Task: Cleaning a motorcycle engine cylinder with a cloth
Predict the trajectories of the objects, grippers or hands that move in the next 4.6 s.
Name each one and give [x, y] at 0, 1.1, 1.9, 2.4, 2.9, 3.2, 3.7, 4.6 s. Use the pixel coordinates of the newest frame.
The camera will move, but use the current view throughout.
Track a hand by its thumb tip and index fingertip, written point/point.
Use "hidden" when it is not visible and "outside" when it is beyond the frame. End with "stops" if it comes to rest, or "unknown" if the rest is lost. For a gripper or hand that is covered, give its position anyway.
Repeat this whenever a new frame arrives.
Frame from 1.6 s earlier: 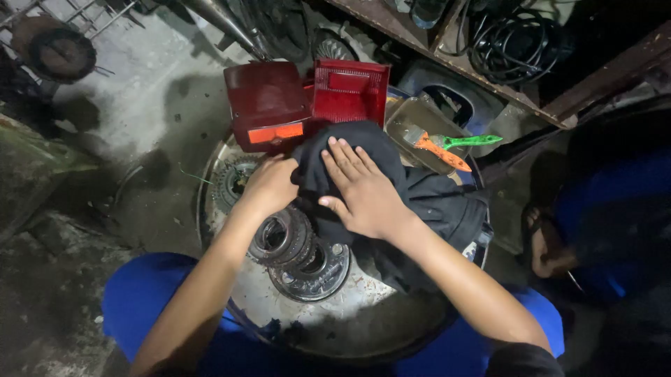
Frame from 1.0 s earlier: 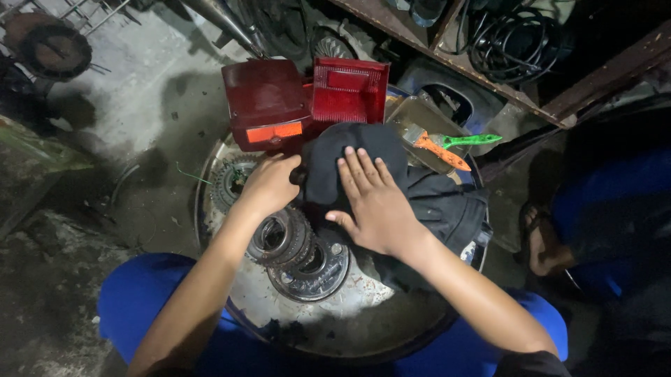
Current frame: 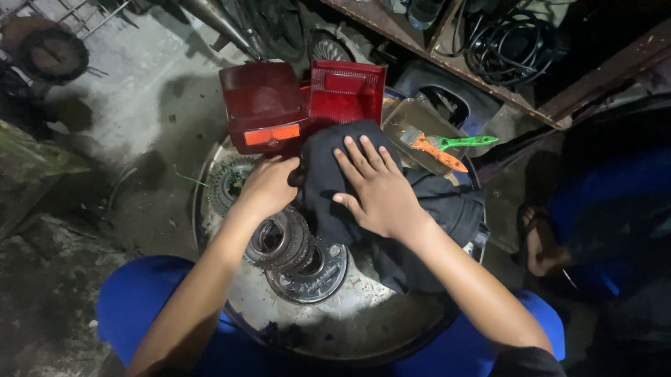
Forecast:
right hand: [334, 198]/[337, 151] [330, 194]/[330, 151] [333, 206]/[341, 157] [324, 198]/[325, 152] [338, 220]/[340, 171] [325, 214]/[322, 167] [329, 231]/[328, 175] [355, 257]/[353, 193]

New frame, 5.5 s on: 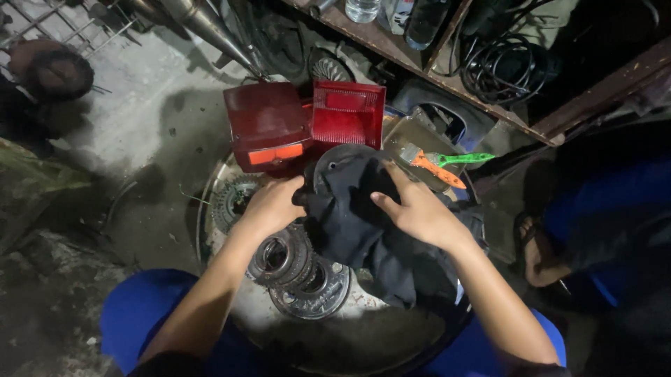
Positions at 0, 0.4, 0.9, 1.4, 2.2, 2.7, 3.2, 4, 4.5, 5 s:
right hand: [371, 195]/[381, 159] [376, 189]/[387, 158] [370, 209]/[388, 158] [360, 222]/[373, 174] [359, 231]/[373, 186] [358, 240]/[369, 190] [358, 247]/[363, 196] [364, 251]/[364, 198] [366, 246]/[363, 195] [362, 255]/[359, 203]

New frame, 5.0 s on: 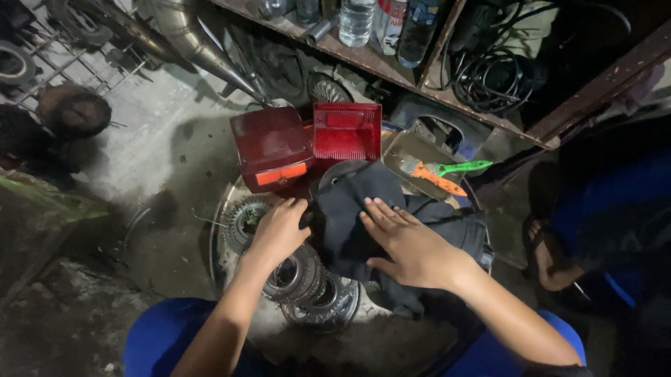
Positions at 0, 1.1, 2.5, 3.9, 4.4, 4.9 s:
right hand: [369, 266]/[363, 215] [359, 256]/[360, 208] [355, 280]/[366, 221] [355, 279]/[363, 224] [350, 225]/[365, 181] [322, 256]/[323, 203]

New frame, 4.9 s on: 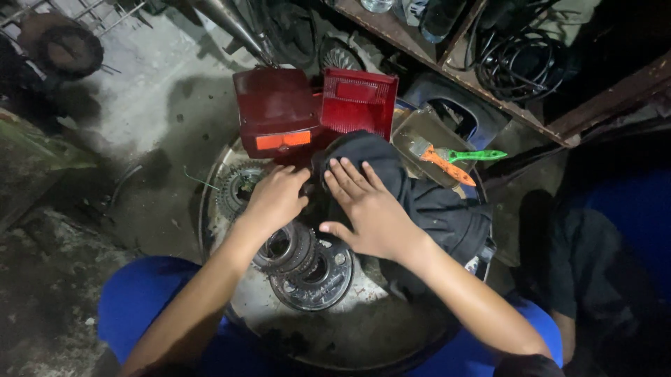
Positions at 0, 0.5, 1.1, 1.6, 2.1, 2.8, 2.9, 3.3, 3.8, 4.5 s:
dark grey cloth: [404, 209] [410, 210] [410, 223] [405, 211] [417, 212] [413, 223] [412, 222] [409, 212] [418, 212] [421, 218]
right hand: [320, 230]/[326, 174] [353, 254]/[350, 203] [371, 210]/[379, 161] [333, 218]/[338, 165] [358, 250]/[360, 196] [367, 203]/[368, 161] [361, 199]/[364, 157] [346, 203]/[343, 163] [366, 231]/[366, 186] [363, 199]/[374, 158]

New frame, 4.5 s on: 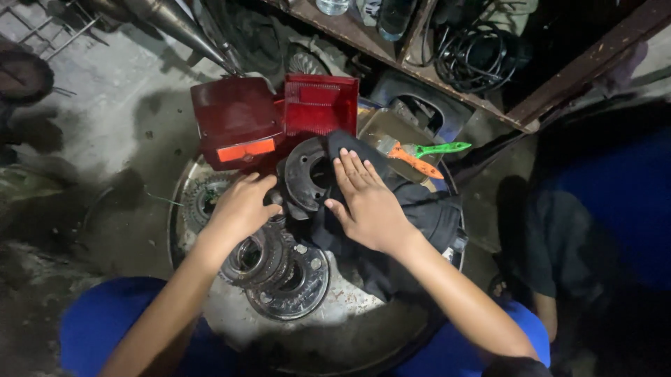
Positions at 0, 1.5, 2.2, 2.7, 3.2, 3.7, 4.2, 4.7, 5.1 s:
dark grey cloth: [386, 218] [367, 207] [380, 215] [385, 221] [381, 223] [382, 224] [369, 214] [385, 229] [385, 228]
left hand: [279, 208]/[275, 179] [263, 206]/[276, 184] [280, 211]/[278, 183] [278, 210]/[275, 189] stops
right hand: [327, 204]/[336, 162] [271, 221]/[285, 176] [315, 260]/[321, 208] [328, 227]/[346, 178] [322, 205]/[338, 162] [311, 201]/[325, 157] [296, 247]/[297, 194] [342, 226]/[350, 186] [330, 204]/[340, 160]

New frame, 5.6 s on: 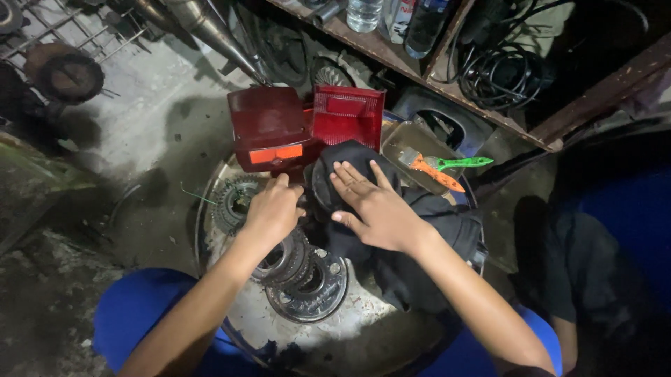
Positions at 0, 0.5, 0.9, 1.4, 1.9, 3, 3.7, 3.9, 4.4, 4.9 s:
dark grey cloth: [399, 222] [396, 216] [404, 217] [408, 230] [406, 229] [400, 218] [411, 234] [411, 235] [405, 231] [398, 216]
right hand: [334, 217]/[330, 177] [325, 248]/[326, 203] [351, 258]/[352, 215] [358, 222]/[363, 180] [344, 199]/[356, 151] [323, 242]/[324, 188] [370, 251]/[373, 199] [364, 245]/[372, 191] [334, 196]/[356, 153] [310, 227]/[319, 178]

